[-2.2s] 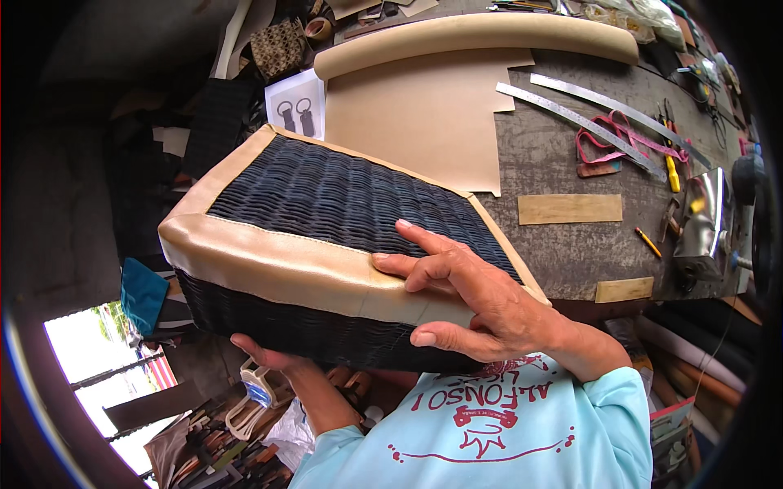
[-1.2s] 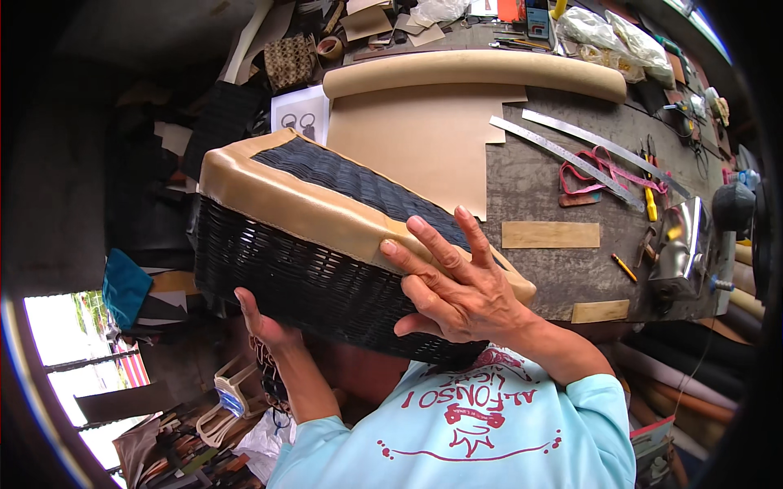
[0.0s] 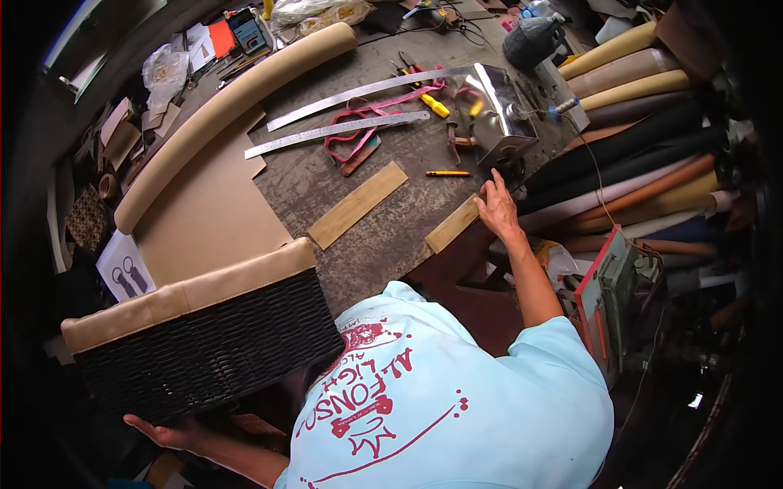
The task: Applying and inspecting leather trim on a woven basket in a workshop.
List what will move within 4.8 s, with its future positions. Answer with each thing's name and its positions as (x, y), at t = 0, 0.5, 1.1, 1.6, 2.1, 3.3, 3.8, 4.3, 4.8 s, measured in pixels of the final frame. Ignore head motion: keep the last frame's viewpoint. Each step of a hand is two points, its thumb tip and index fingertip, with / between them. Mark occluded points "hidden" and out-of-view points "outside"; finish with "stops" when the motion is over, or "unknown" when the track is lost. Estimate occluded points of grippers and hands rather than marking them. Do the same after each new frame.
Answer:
black woven basket with tan leather trim: (202, 336) (212, 337) (214, 346) (221, 369) (216, 371) (190, 340) (188, 339) (183, 334) (177, 324)
left hand: (141, 422)/(123, 403) (134, 409)/(130, 384) (154, 433)/(145, 395) (193, 477)/(168, 438) (191, 475)/(170, 434) (141, 402)/(137, 369) (140, 398)/(137, 366) (139, 389)/(133, 364) (130, 377)/(124, 352)
right hand: (478, 199)/(486, 189) (489, 192)/(503, 184) (429, 213)/(426, 196) (271, 334)/(253, 314) (280, 361)/(262, 348) (241, 361)/(224, 323) (235, 362)/(218, 315) (233, 362)/(225, 313) (230, 353)/(228, 306)

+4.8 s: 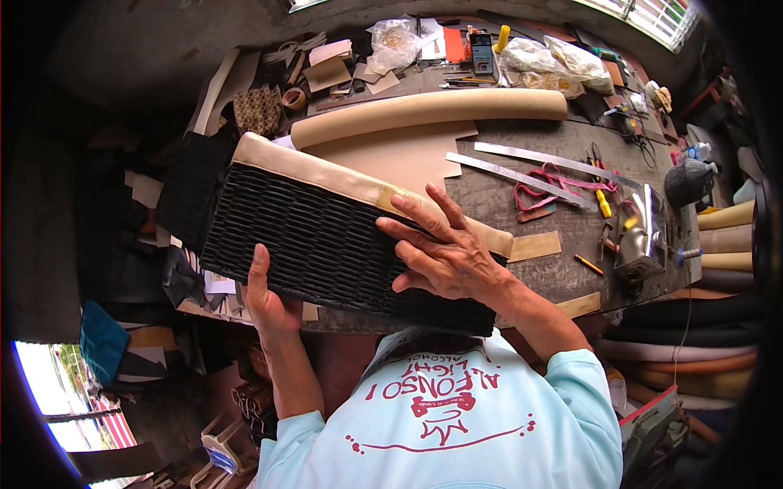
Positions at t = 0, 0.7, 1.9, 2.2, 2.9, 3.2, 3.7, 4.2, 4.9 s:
black woven basket with tan leather trim: (346, 238) (348, 239) (346, 253) (379, 244) (375, 211) (375, 202) (379, 201) (381, 199) (386, 196)
left hand: (259, 247)/(263, 224) (252, 246)/(264, 225) (228, 252)/(240, 232) (264, 250)/(282, 228) (282, 199)/(292, 178) (289, 187)/(296, 168) (292, 187)/(299, 168) (294, 183)/(303, 166) (301, 179)/(306, 158)
right hand: (394, 292)/(416, 254) (401, 285)/(421, 241) (600, 289)/(610, 286) (611, 289)/(620, 289) (460, 249)/(462, 228) (435, 236)/(437, 212) (437, 239)/(440, 220) (420, 264)/(435, 250) (425, 297)/(443, 273)

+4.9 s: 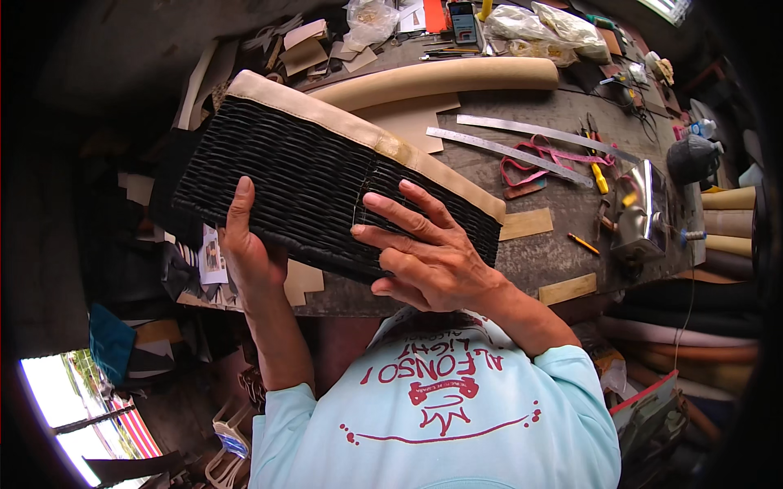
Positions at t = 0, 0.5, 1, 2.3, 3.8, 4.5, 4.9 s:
black woven basket with tan leather trim: (335, 186) (339, 204) (363, 196) (337, 187) (340, 189) (345, 201) (359, 199)
left hand: (245, 179)/(254, 156) (211, 186)/(219, 166) (237, 181)/(251, 163) (241, 176)/(252, 157) (244, 183)/(251, 161) (215, 184)/(227, 166) (235, 193)/(251, 173)
right hand: (376, 290)/(396, 265) (602, 289)/(610, 289) (606, 272)/(618, 273) (398, 246)/(406, 227) (379, 271)/(403, 231) (602, 281)/(610, 279) (607, 276)/(618, 275)

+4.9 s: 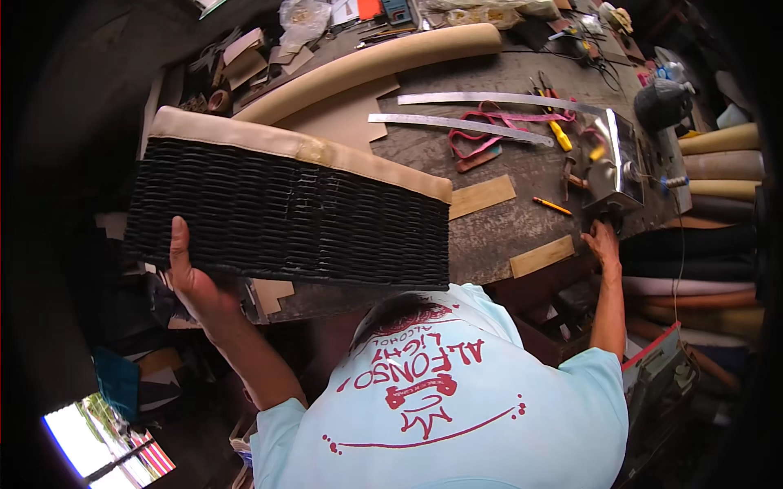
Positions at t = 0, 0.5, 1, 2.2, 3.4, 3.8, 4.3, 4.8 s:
black woven basket with tan leather trim: (289, 204) (270, 203) (266, 197) (263, 192) (269, 183) (279, 184) (294, 173) (281, 172)
left hand: (172, 223)/(186, 201) (179, 212)/(185, 187) (178, 199)/(191, 177) (178, 190)/(191, 169) (186, 175)/(194, 156) (163, 166)/(181, 151) (187, 148)/(204, 133) (188, 145)/(205, 133)
right hand: (585, 236)/(596, 233) (442, 270)/(447, 242) (321, 262)/(322, 231) (304, 301)/(324, 244) (349, 318)/(358, 265) (569, 250)/(580, 247) (584, 232)/(596, 231) (569, 220)/(575, 219)

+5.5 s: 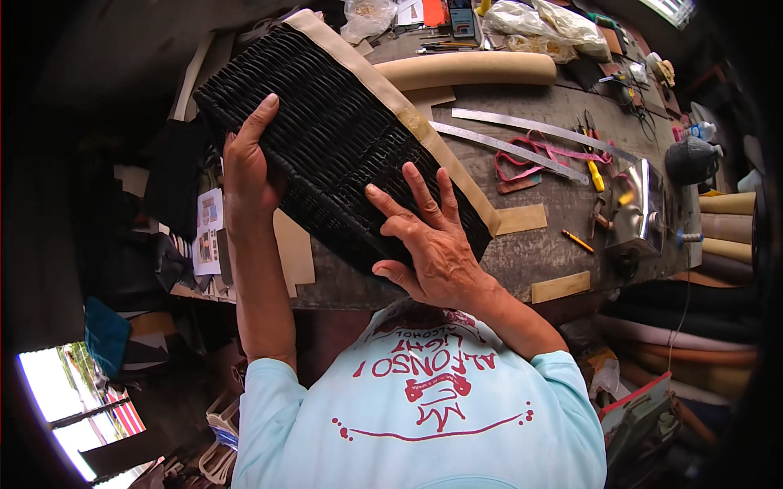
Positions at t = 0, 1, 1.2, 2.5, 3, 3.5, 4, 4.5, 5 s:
black woven basket with tan leather trim: (346, 147) (339, 152) (339, 152) (362, 152) (352, 162) (360, 153) (348, 153) (341, 160) (342, 161)
left hand: (271, 99)/(287, 90) (285, 89)/(302, 82) (288, 88)/(305, 83) (281, 90)/(298, 83) (244, 101)/(268, 91) (292, 79)/(309, 79) (293, 80)/(312, 78) (288, 82)/(307, 79) (288, 85)/(306, 80)
right hand: (375, 267)/(392, 232) (376, 286)/(398, 239) (365, 285)/(391, 241) (548, 240)/(561, 234) (597, 267)/(607, 266) (604, 281)/(614, 279) (436, 238)/(453, 200) (352, 266)/(359, 210) (381, 286)/(398, 246)

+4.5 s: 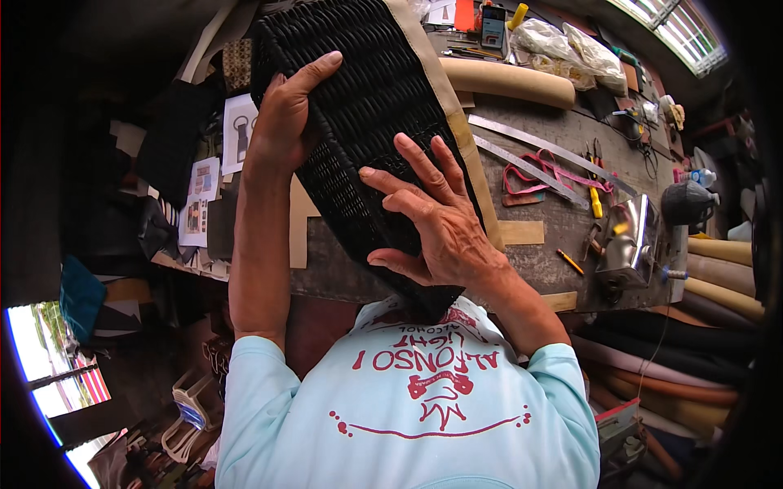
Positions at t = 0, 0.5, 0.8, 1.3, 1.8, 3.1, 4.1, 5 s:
black woven basket with tan leather trim: (373, 147) (373, 148) (374, 147) (387, 140) (375, 138) (347, 191) (336, 254) (355, 231)
left hand: (334, 55)/(352, 57) (333, 58)/(351, 57) (335, 58)/(353, 59) (345, 53)/(362, 52) (303, 70)/(321, 63) (235, 259)/(257, 223) (334, 381)/(345, 342) (291, 346)/(306, 287)
right hand: (370, 259)/(391, 202) (394, 283)/(416, 244) (406, 283)/(428, 250) (392, 266)/(424, 218) (449, 216)/(481, 197) (584, 289)/(593, 290) (566, 270)/(572, 262) (324, 267)/(340, 251)

